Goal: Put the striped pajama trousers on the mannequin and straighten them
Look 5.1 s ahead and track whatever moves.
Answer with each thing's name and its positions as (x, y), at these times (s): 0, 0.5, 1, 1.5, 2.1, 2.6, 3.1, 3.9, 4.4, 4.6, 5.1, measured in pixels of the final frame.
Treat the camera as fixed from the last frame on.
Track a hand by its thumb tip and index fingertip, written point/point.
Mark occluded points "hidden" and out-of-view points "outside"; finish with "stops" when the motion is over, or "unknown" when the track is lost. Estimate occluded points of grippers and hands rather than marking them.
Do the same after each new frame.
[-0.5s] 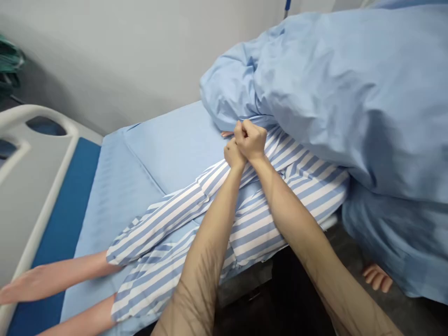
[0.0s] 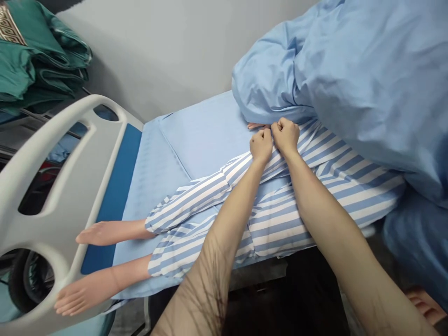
blue and white striped pajama trousers: (265, 201) (263, 199) (266, 201) (255, 203) (252, 204) (252, 203) (251, 205) (268, 203) (268, 203) (268, 203) (264, 203)
left hand: (266, 130)/(272, 139) (154, 190)/(154, 202) (161, 200)/(167, 207) (162, 199)/(170, 202) (186, 259)/(197, 273) unknown
right hand: (278, 123)/(277, 131) (277, 127)/(276, 134) (191, 160)/(198, 167) (161, 195)/(169, 199) (161, 192)/(169, 200) (161, 196)/(170, 200) (161, 199)/(170, 203) (223, 233)/(230, 232) (224, 237)/(231, 232) (225, 236)/(231, 233) (223, 234)/(223, 239)

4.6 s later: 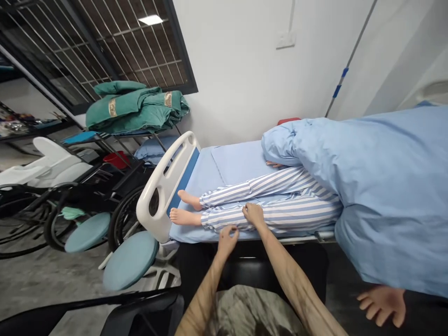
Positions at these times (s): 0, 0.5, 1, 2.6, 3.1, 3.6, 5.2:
blue and white striped pajama trousers: (270, 201) (268, 208) (266, 208) (252, 207) (253, 206) (246, 207) (252, 201)
left hand: (236, 231)/(238, 231) (213, 190)/(213, 193) (213, 192)/(213, 195) unknown
right hand: (245, 207)/(247, 209) (244, 206)/(243, 210) (212, 182)/(214, 188) (226, 177)/(226, 182) (229, 175)/(227, 180) (229, 169)/(230, 175) (245, 166)/(245, 169)

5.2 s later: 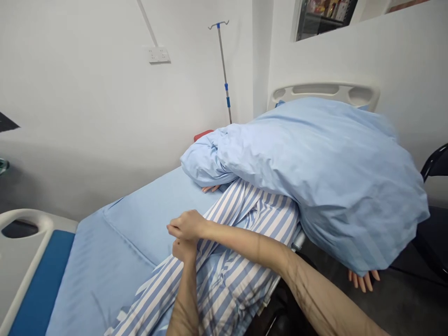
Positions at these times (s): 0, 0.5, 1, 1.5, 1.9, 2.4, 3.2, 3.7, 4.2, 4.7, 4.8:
blue and white striped pajama trousers: (214, 261) (217, 261) (220, 254) (223, 250) (222, 251) (228, 245) (224, 256) (231, 257) (233, 256) (231, 258) (230, 258)
right hand: (172, 226)/(177, 229) (195, 212)/(196, 219) (198, 206)/(200, 216) (202, 192)/(208, 200) (208, 196)/(210, 204) (209, 190)/(212, 199) (221, 182)/(221, 188) (221, 183)/(222, 189) (153, 244)/(162, 253) (117, 306)/(124, 313) (116, 304)/(123, 313)

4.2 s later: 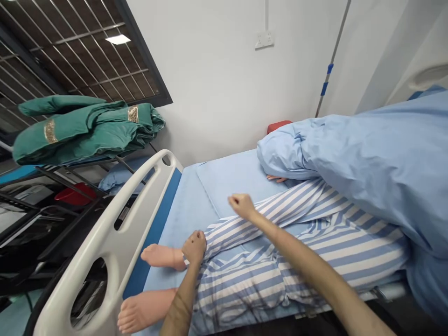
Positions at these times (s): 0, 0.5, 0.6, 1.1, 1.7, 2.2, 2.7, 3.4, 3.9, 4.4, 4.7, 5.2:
blue and white striped pajama trousers: (283, 247) (283, 247) (282, 247) (277, 246) (274, 248) (280, 244) (276, 247) (277, 243) (272, 244) stops
left hand: (198, 234)/(200, 239) (199, 233)/(200, 240) (196, 228)/(197, 237) (203, 222)/(209, 229) (205, 222)/(211, 227) (199, 208)/(201, 219) (216, 217)/(223, 224) (219, 217)/(221, 225) (230, 204)/(233, 212) (232, 207)/(235, 215) (234, 207)/(236, 215) (249, 197)/(253, 204)
right hand: (230, 199)/(233, 209) (200, 225)/(201, 232) (200, 223)/(201, 231) (205, 217)/(204, 227) (211, 213)/(214, 223) (215, 211)/(219, 222) (218, 210)/(222, 219) (227, 206)/(230, 216) (231, 201)/(233, 211) (240, 193)/(246, 202) (248, 198)/(251, 207) (250, 193)/(254, 202)

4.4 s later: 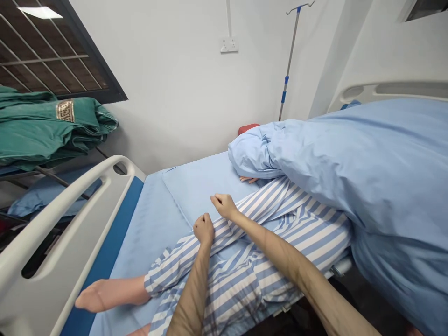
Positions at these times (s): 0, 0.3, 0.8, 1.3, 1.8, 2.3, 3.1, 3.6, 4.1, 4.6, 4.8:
blue and white striped pajama trousers: (245, 250) (247, 249) (247, 247) (243, 246) (250, 247) (250, 242) stops
left hand: (205, 216)/(209, 224) (208, 216)/(210, 224) (223, 202)/(227, 209) (225, 205)/(229, 209) (229, 206)/(232, 214) (226, 199)/(229, 207) (228, 202)/(230, 210) (236, 190)/(239, 197) (237, 201)/(240, 208) (234, 204)/(235, 211) (233, 194)/(236, 203)
right hand: (213, 200)/(220, 209) (222, 204)/(226, 213) (224, 198)/(228, 207) (224, 199)/(228, 206) (233, 199)/(232, 204) (234, 195)/(234, 203) (240, 193)/(241, 202) (242, 188)/(243, 198) (239, 190)/(243, 200) (245, 187)/(247, 197) (244, 187)/(248, 197)

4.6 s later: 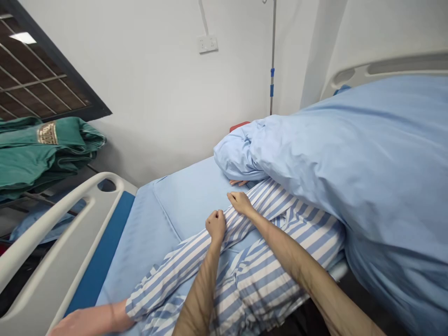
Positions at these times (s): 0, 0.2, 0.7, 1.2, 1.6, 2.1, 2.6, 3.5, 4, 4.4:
blue and white striped pajama trousers: (234, 257) (233, 255) (234, 250) (234, 250) (237, 252) (241, 246) (237, 247) (243, 245) (240, 249) (236, 256)
left hand: (218, 214)/(219, 223) (216, 204)/(219, 214) (229, 197)/(236, 207) (225, 201)/(229, 213) (223, 193)/(226, 203) (237, 193)/(243, 200) (233, 200)/(238, 208) (245, 187)/(250, 195) (241, 194)/(244, 203) (239, 198)/(239, 208)
right hand: (228, 196)/(232, 205) (227, 196)/(232, 205) (230, 191)/(235, 201) (228, 184)/(234, 193) (234, 187)/(239, 197) (240, 182)/(241, 191) (233, 179)/(235, 189) (246, 178)/(242, 185) (234, 176)/(234, 185) (240, 186)/(242, 195)

